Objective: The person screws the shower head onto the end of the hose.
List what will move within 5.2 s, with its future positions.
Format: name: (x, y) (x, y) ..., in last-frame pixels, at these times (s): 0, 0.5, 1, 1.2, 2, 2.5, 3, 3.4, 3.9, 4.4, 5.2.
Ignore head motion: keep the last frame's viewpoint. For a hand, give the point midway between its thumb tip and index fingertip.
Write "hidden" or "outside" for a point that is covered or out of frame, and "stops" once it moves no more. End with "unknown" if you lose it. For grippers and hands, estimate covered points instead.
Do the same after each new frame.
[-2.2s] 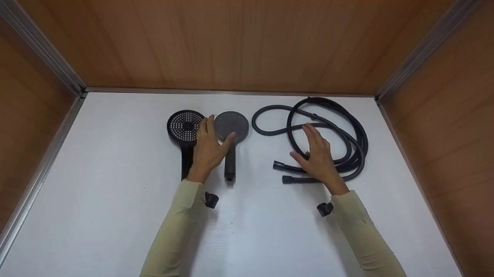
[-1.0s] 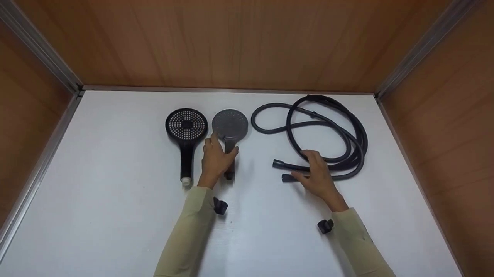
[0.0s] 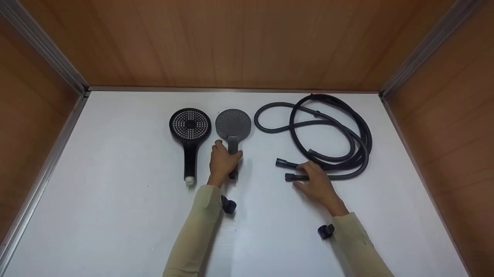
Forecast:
grey shower head: (233, 135) (233, 135) (233, 135) (233, 135) (234, 134) (238, 136) (239, 125) (233, 116) (230, 111) (225, 106) (204, 107)
left hand: (227, 146) (227, 149) (230, 152) (231, 152) (238, 148) (240, 150) (242, 142) (238, 133) (236, 131) (235, 125) (222, 120)
right hand: (292, 177) (291, 177) (290, 177) (288, 178) (288, 173) (289, 162) (289, 149) (282, 147) (277, 146) stops

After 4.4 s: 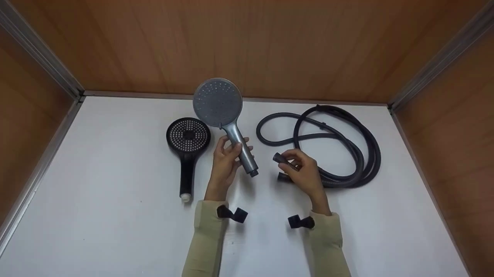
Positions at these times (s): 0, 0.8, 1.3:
grey shower head: (226, 119) (203, 121) (200, 126)
left hand: (236, 139) (223, 134) (225, 134)

